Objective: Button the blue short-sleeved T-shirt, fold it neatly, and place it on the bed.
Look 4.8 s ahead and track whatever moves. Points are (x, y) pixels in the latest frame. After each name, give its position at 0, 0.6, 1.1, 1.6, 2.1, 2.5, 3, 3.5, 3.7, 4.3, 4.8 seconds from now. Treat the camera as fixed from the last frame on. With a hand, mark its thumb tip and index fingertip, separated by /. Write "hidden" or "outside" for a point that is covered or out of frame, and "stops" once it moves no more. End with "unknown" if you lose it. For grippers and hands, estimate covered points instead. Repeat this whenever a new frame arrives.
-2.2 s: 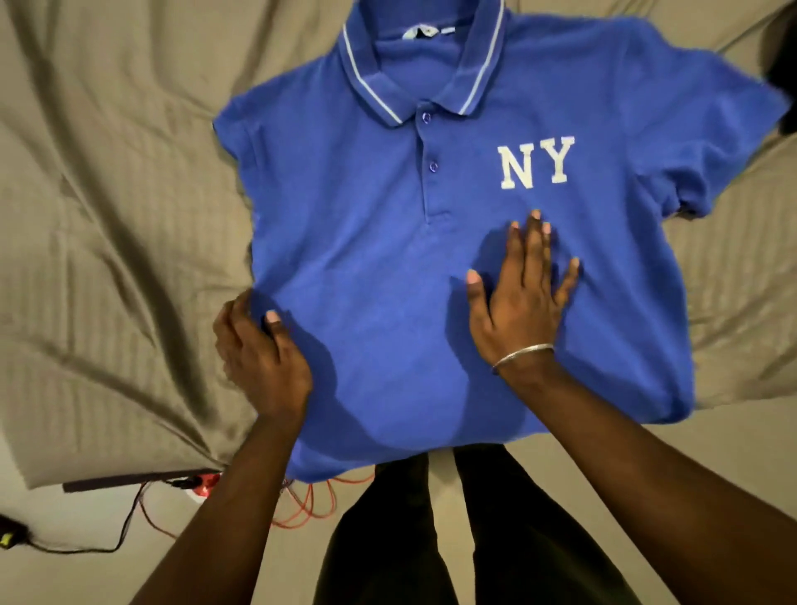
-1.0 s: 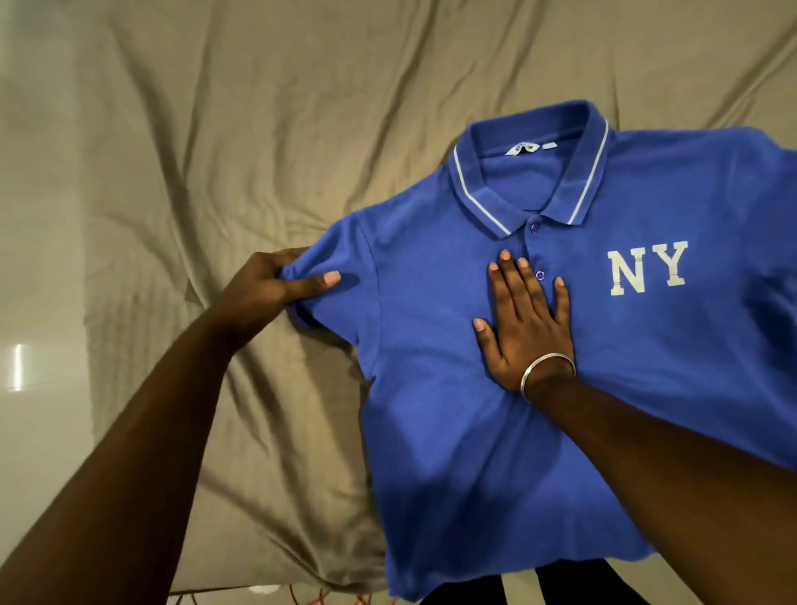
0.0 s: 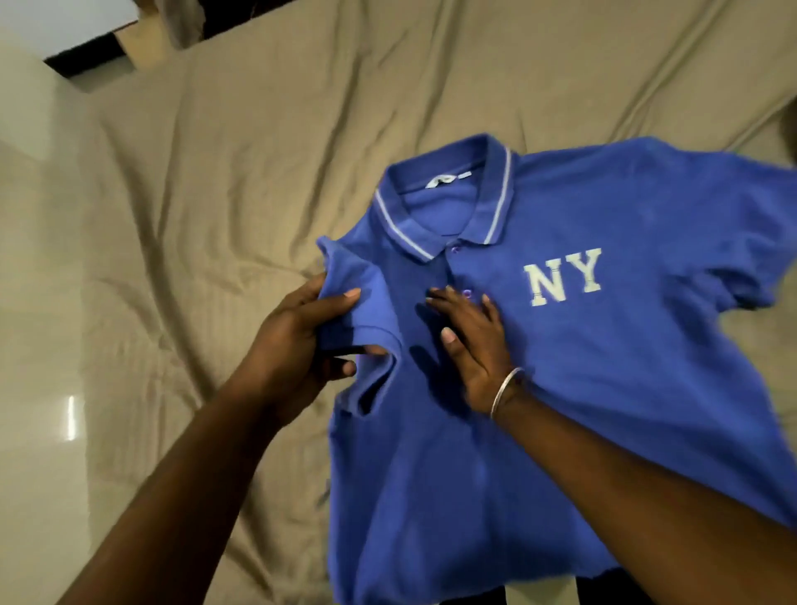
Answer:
blue NY polo shirt: (523, 362) (648, 314) (657, 313) (659, 322) (641, 330) (641, 338) (657, 346) (637, 336) (629, 327) (628, 330) (615, 342)
left hand: (362, 297)/(373, 284) (690, 165)/(665, 163) (755, 192)/(736, 150) (771, 185)/(755, 143) (720, 267)/(732, 229) (744, 288)/(741, 227) (737, 305)/(728, 259) (605, 438)/(573, 416) (585, 489)/(543, 495) (570, 525)/(557, 541) (566, 575)/(557, 547)
right hand: (441, 321)/(432, 298) (716, 245)/(710, 257) (777, 254)/(770, 258) (788, 265)/outside (656, 368)/(667, 363) (725, 424)/(733, 442) outside outside outside outside outside

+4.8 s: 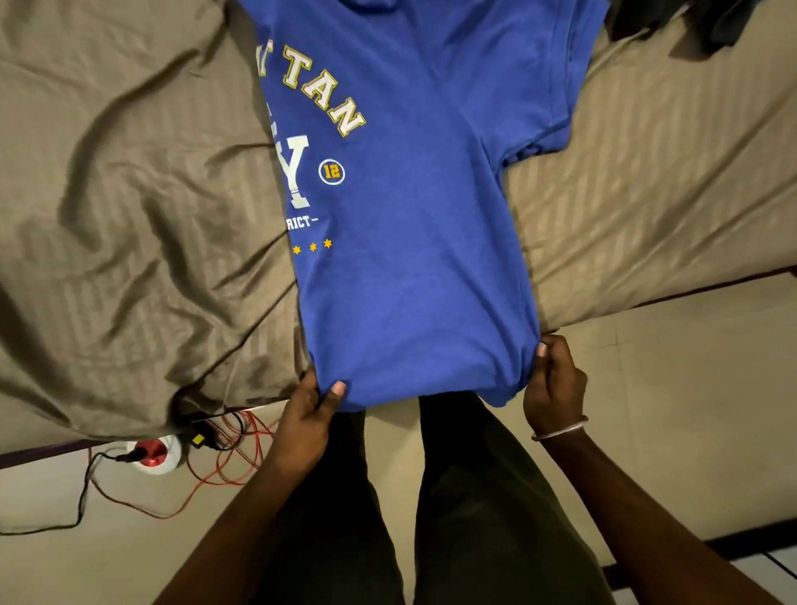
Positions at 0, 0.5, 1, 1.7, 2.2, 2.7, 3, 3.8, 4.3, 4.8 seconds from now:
left hand: (343, 378)/(345, 360) (365, 407)/(349, 374) (346, 427)/(342, 426) (288, 200)/(280, 223) (328, 57)/outside (301, 2)/outside outside outside outside (340, 38)/outside
right hand: (548, 340)/(534, 344) (485, 389)/(496, 356) (504, 395)/(513, 389) (504, 202)/(522, 197) (376, 25)/outside (380, 28)/outside (381, 27)/outside (383, 32)/outside (384, 32)/outside (401, 2)/outside

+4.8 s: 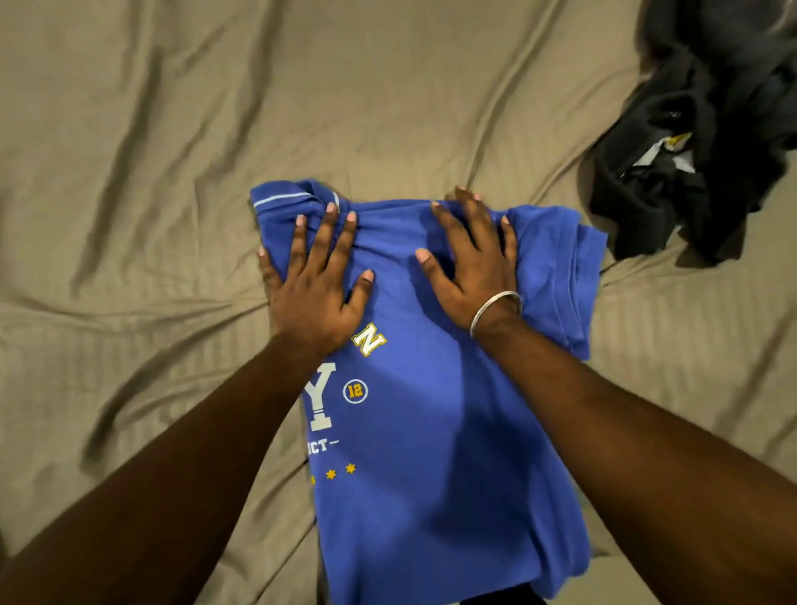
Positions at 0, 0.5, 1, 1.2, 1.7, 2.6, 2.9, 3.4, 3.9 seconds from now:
blue NY polo shirt: (430, 380) (427, 381) (411, 422) (405, 435) (402, 416) (402, 421) (397, 422) (404, 413) (403, 408)
left hand: (364, 272)/(343, 217) (367, 271)/(346, 217) (354, 277)/(381, 283) (405, 310)/(383, 314) (482, 426)/(534, 378) (507, 418)/(510, 406) (479, 425)/(489, 418) (486, 427)/(488, 418) (509, 457)/(485, 428)
right hand: (420, 249)/(437, 204) (532, 273)/(562, 280) (415, 320)/(414, 261) (399, 380)/(396, 329) (560, 580)/(575, 561) (550, 600)/(564, 597) (533, 596)/(550, 592) (526, 602)/(540, 598) (518, 594)/(532, 590)

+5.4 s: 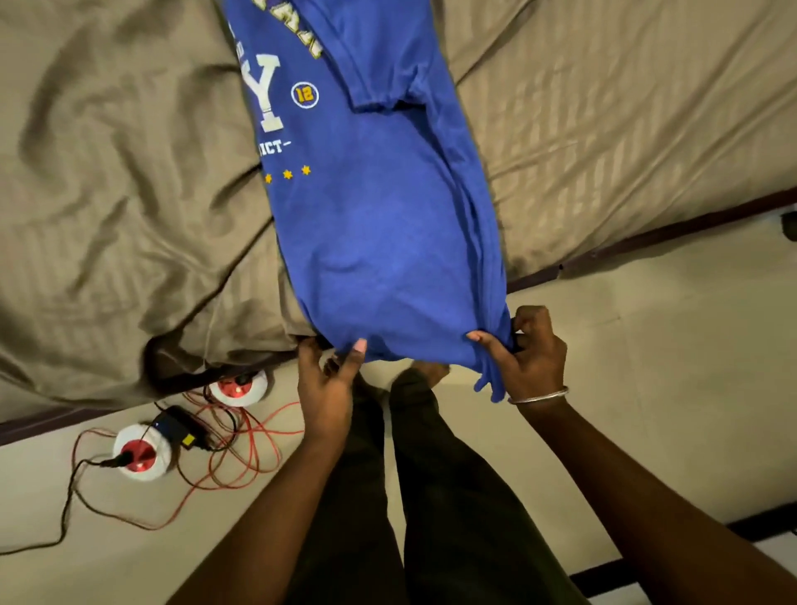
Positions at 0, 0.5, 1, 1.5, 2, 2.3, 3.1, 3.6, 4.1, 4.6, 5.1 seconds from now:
blue NY polo shirt: (374, 156) (375, 165) (371, 158) (368, 124) (355, 109) (358, 103) (351, 92) outside (339, 5) (342, 8) (344, 33)
left hand: (362, 342)/(335, 329) (344, 401)/(364, 375) (341, 401)/(355, 385) (322, 260)/(320, 254) (260, 223)/(285, 224) (254, 204)/(262, 225) (321, 253)/(309, 281) (232, 123)/(251, 106) (266, 58)/(239, 101) (249, 54)/(259, 103) (213, 49)/(222, 43)
right hand: (471, 331)/(510, 328) (527, 335)/(501, 330) (498, 346)/(483, 336) (482, 267)/(479, 255) (495, 202)/(489, 221) (487, 190)/(488, 205) (476, 236)/(483, 219) (504, 47)/(493, 40) outside/(474, 7) (429, 14)/(459, 20) (473, 3)/(476, 19)

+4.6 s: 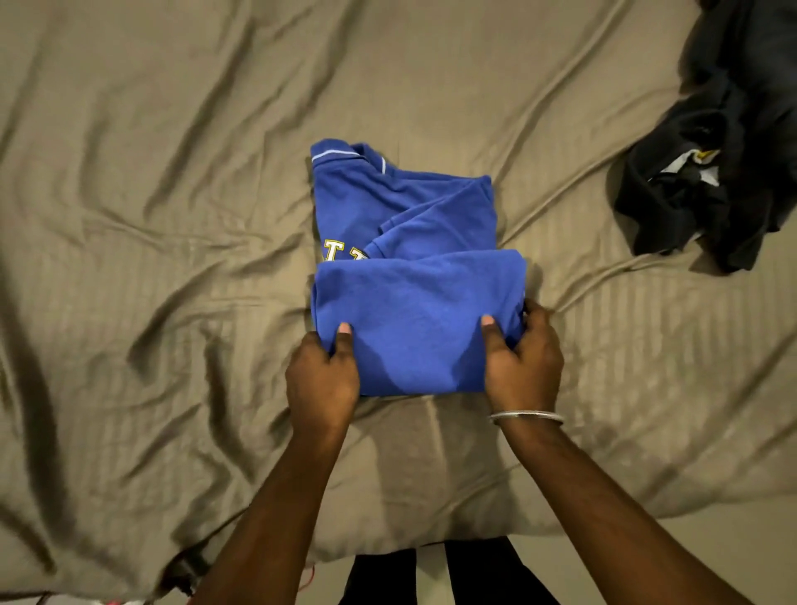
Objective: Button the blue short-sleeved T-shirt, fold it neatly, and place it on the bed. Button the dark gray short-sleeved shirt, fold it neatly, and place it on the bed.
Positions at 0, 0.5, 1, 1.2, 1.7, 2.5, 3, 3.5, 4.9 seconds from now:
blue NY polo shirt: (417, 287) (418, 354) (411, 285) (397, 293) (400, 298) (403, 306) (705, 320) outside hidden
dark gray collared shirt: (722, 143) (722, 143) (722, 143) (722, 143) (722, 143) (722, 143) (722, 143) (722, 143) (687, 354)
left hand: (335, 316)/(333, 340) (309, 354)/(317, 344) (345, 262)/(308, 266) (297, 277)/(299, 292) (327, 241)/(316, 243) (342, 297)/(345, 305) (675, 338)/(627, 308) outside (659, 408)/(651, 294)
right hand: (490, 307)/(515, 300) (532, 355)/(534, 352) (484, 245)/(498, 286) (475, 271)/(479, 295) (479, 223)/(488, 246) (482, 284)/(476, 312) outside/(794, 339) outside outside

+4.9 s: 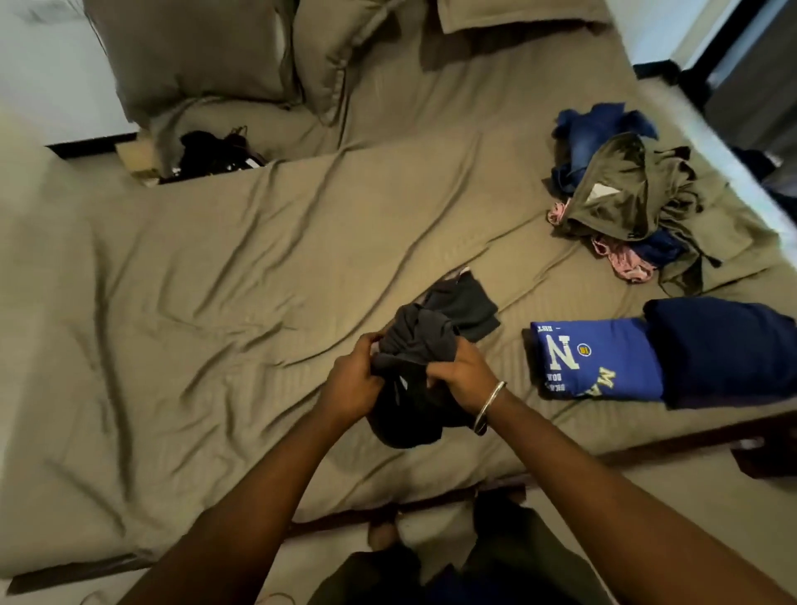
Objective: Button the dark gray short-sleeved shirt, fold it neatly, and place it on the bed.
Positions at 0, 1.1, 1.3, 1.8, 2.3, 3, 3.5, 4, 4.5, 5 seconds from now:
dark gray collared shirt: (423, 362) (397, 331) (381, 268) (113, 251) outside outside (113, 288) (105, 268) (145, 276) (123, 367)
left hand: (382, 373)/(387, 337) (298, 273)/(310, 262) outside/(159, 49) unknown
right hand: (424, 373)/(426, 378) (396, 125)/(322, 65) outside unknown

